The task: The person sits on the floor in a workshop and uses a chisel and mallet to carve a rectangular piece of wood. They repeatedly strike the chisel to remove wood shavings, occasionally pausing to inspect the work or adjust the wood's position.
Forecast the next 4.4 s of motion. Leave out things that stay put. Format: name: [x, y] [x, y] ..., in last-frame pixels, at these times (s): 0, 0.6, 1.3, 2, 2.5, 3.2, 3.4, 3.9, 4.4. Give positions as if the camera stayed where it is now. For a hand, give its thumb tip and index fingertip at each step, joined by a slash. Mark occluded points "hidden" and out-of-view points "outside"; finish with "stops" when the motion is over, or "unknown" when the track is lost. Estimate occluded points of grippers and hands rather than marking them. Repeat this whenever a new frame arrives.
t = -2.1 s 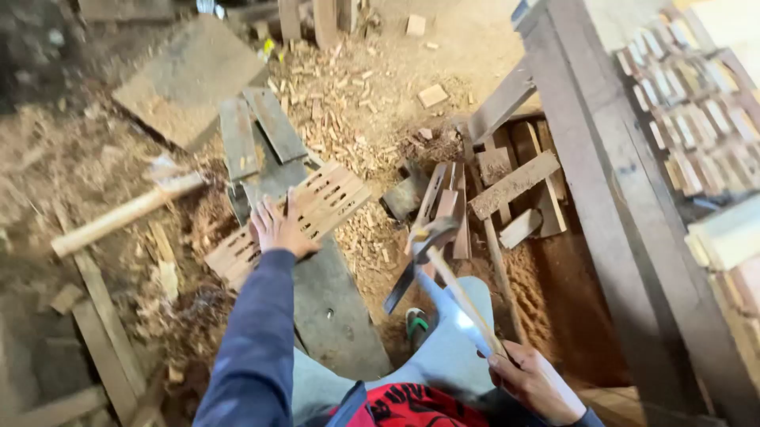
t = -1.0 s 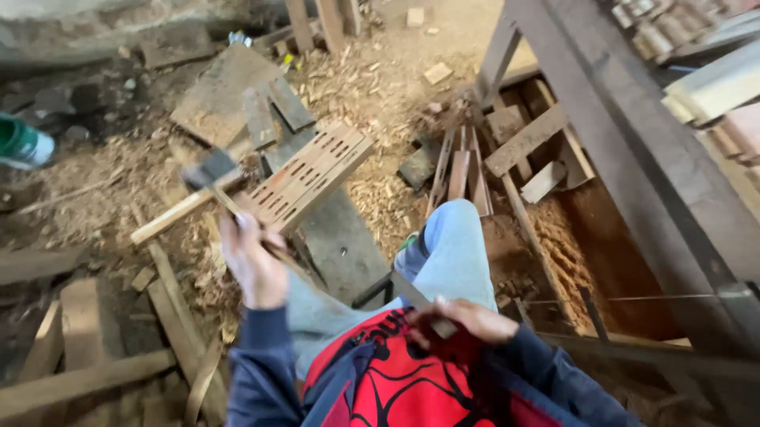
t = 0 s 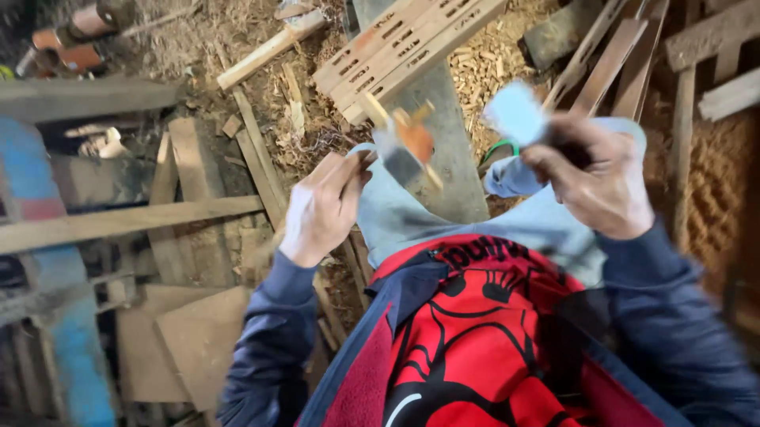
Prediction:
wooden marking gauge with long stem: [394, 145] [409, 219] [396, 215] [363, 125] [422, 166] [432, 197] [434, 196] [432, 198] [396, 160]
metal try square: [558, 136] [548, 204] [543, 200] [613, 198] [588, 207] [552, 207] [552, 208] [547, 208] [608, 206]
left hand: [357, 171]/[364, 157] [361, 225]/[366, 212] [400, 238]/[379, 221] [377, 137]/[363, 149] [467, 206]/[409, 156] [471, 248]/[410, 197] [472, 254]/[412, 195] [468, 253]/[408, 198] [376, 175]/[379, 132]
right hand: [528, 148]/[536, 138] [488, 221]/[481, 204] [481, 210]/[475, 203] [604, 188]/[600, 184] [545, 195]/[542, 183] [497, 211]/[489, 198] [497, 210]/[486, 200] [493, 211]/[485, 198] [566, 191]/[560, 183]

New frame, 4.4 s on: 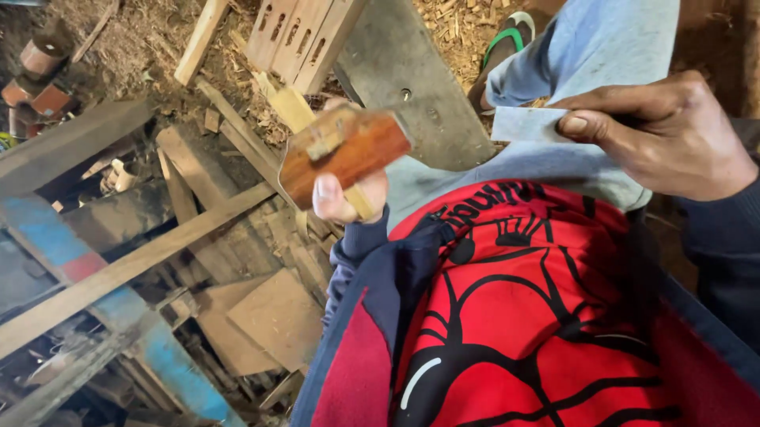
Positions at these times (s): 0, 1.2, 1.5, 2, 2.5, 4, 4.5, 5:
wooden marking gauge with long stem: [340, 154] [395, 179] [403, 179] [406, 179] [406, 152] [377, 94] [361, 178] [390, 185]
metal try square: [629, 130] [568, 149] [567, 152] [566, 154] [580, 108] [600, 94] [572, 148] [562, 146]
left hand: [322, 181]/[307, 128] [454, 233]/[372, 185] [458, 232]/[381, 183] [456, 237]/[384, 184] [452, 202]/[391, 138] [351, 162]/[383, 117] [438, 222]/[342, 157] [451, 223]/[370, 162]
right hand: [567, 124]/[559, 113] [493, 168]/[484, 148] [496, 169]/[483, 152] [494, 167]/[482, 155] [535, 132]/[532, 127] [631, 61]/[585, 50] [514, 120]/[536, 164] [504, 121]/[536, 160]

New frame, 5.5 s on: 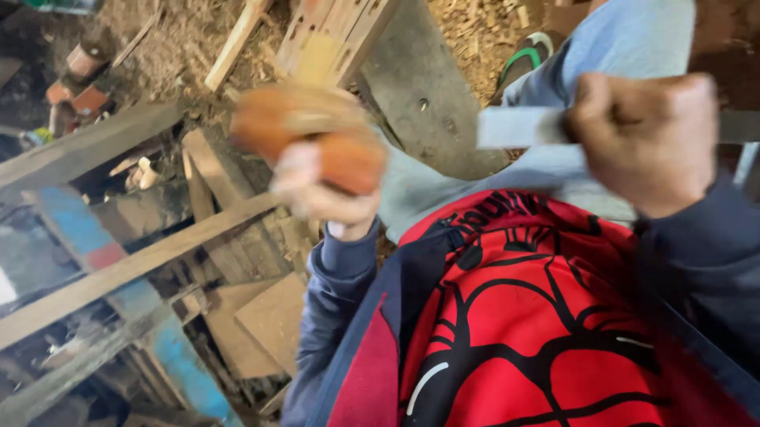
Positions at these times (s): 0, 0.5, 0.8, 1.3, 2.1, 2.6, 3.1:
wooden marking gauge with long stem: [311, 136] [319, 130] [379, 156] [404, 174] [411, 170] [407, 178] [412, 182]
metal try square: [629, 127] [696, 132] [611, 144] [577, 153] stops
left hand: [359, 153]/[322, 160] [373, 127]/[335, 153] [448, 198]/[361, 144] [471, 217]/[388, 165] [469, 209]/[391, 168] [462, 197]/[389, 170] [462, 201]/[391, 172]
right hand: [587, 81]/[619, 141] [658, 86]/[689, 156] [553, 111]/[577, 159] [518, 130]/[552, 166] stops

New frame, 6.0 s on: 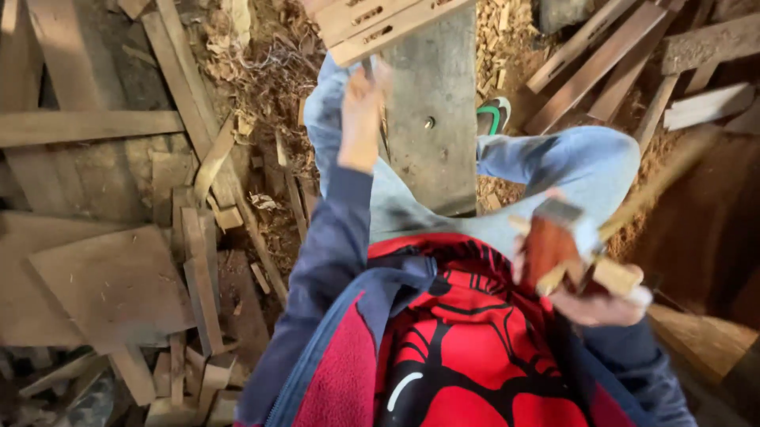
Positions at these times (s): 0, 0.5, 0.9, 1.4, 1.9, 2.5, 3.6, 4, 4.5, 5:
wooden marking gauge with long stem: [568, 247] [680, 230] [678, 232] [674, 236] [633, 168] [624, 164] [526, 91] [531, 101] [524, 86] [567, 93]
mortised wooden rail: [404, 26] [397, 84] [385, 177] [467, 145] [487, 141] [475, 148] [467, 167] [466, 160] [466, 161] [452, 151]
left hand: [374, 66]/[366, 70] [301, 96]/[289, 80] [306, 71]/[382, 92] [449, 152]/[469, 171] [486, 187]/[467, 162] [454, 176]/[464, 169] [478, 193]/[452, 150] [473, 187]/[451, 151] [476, 188]/[454, 151] [460, 174]/[440, 138]
right hand: [590, 258]/[529, 230] [656, 195]/[649, 196] unknown

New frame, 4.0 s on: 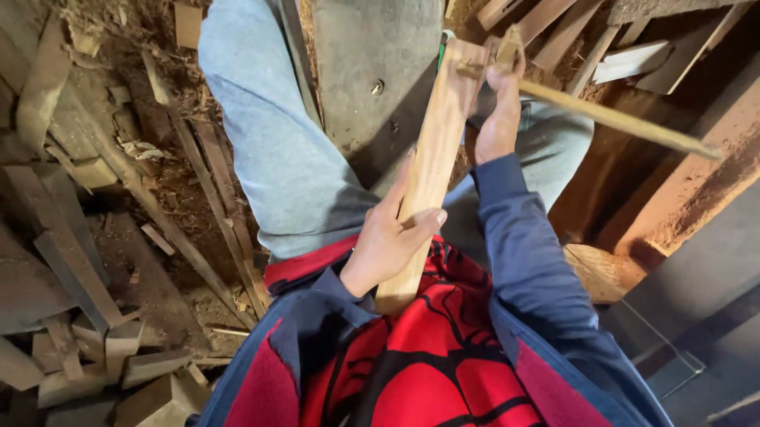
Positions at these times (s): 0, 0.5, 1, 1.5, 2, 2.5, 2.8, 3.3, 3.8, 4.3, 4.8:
wooden marking gauge with long stem: [501, 81] [504, 73] [562, 109] [507, 286] [487, 306] [485, 291] [479, 255] [508, 271] [545, 265] [563, 251] [558, 263]
mortised wooden rail: [431, 172] [432, 177] [420, 171] [445, 189] [444, 204] [438, 206] [438, 199] [410, 191] [434, 112] [448, 163] [448, 163]
mortised wooden rail: hidden hidden hidden hidden hidden hidden hidden hidden hidden [292, 71] [554, 343]
left hand: [440, 210]/[412, 154] [444, 214]/[416, 156] [426, 197]/[402, 144] [439, 171]/[419, 126] [439, 178]/[424, 135] [433, 173]/[421, 134] [428, 170]/[415, 131] [396, 162]/[403, 128] [310, 38]/[283, 21] outside [313, 140]/[221, 96]
right hand: [506, 72]/[505, 50] [501, 64]/[487, 59] [601, 100]/[580, 78] [506, 292]/[501, 258] [485, 313]/[478, 256] [486, 286]/[454, 244] [462, 267]/[473, 219] [489, 291]/[492, 283] [552, 275]/[560, 221] [576, 262]/[583, 208] [567, 274]/[572, 221]

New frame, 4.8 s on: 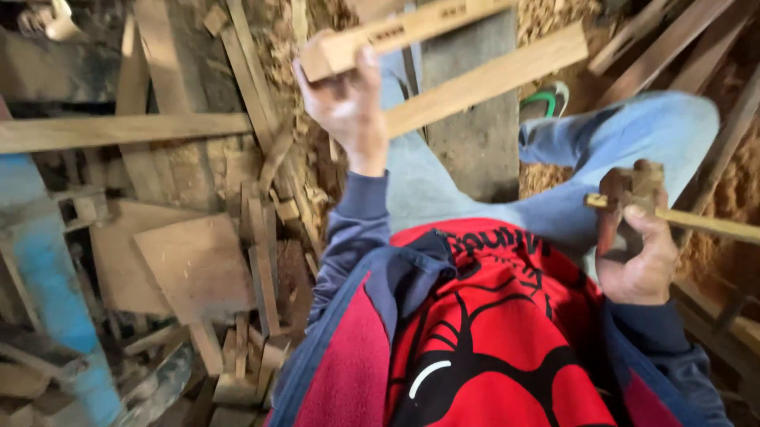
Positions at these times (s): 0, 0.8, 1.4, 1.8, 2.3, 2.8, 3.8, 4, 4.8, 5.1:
wooden marking gauge with long stem: [627, 210] [642, 193] [623, 199] [663, 164] [670, 143] outside [525, 212] [524, 213] [523, 180] [528, 195]
mortised wooden rail: [410, 28] [469, 112] [467, 154] [510, 164] [542, 187] [531, 185] [484, 144] [486, 143] [480, 132] [483, 132]
left hand: [367, 55]/[331, 42] [530, 90]/[493, 65] [517, 132]/[483, 124] [561, 185]/[512, 127] [570, 225]/[539, 159] [548, 215]/[514, 168] [479, 130]/[484, 119] [482, 136]/[486, 124] [481, 129]/[479, 112] [480, 127]/[479, 110]
right hand: [633, 213]/[639, 168] [642, 202]/[660, 136] [630, 208]/[640, 144] [649, 176]/[677, 117] [620, 153]/[725, 80] outside [518, 211]/[521, 180] [512, 221]/[527, 167] [512, 181]/[515, 146] [512, 190]/[526, 151]

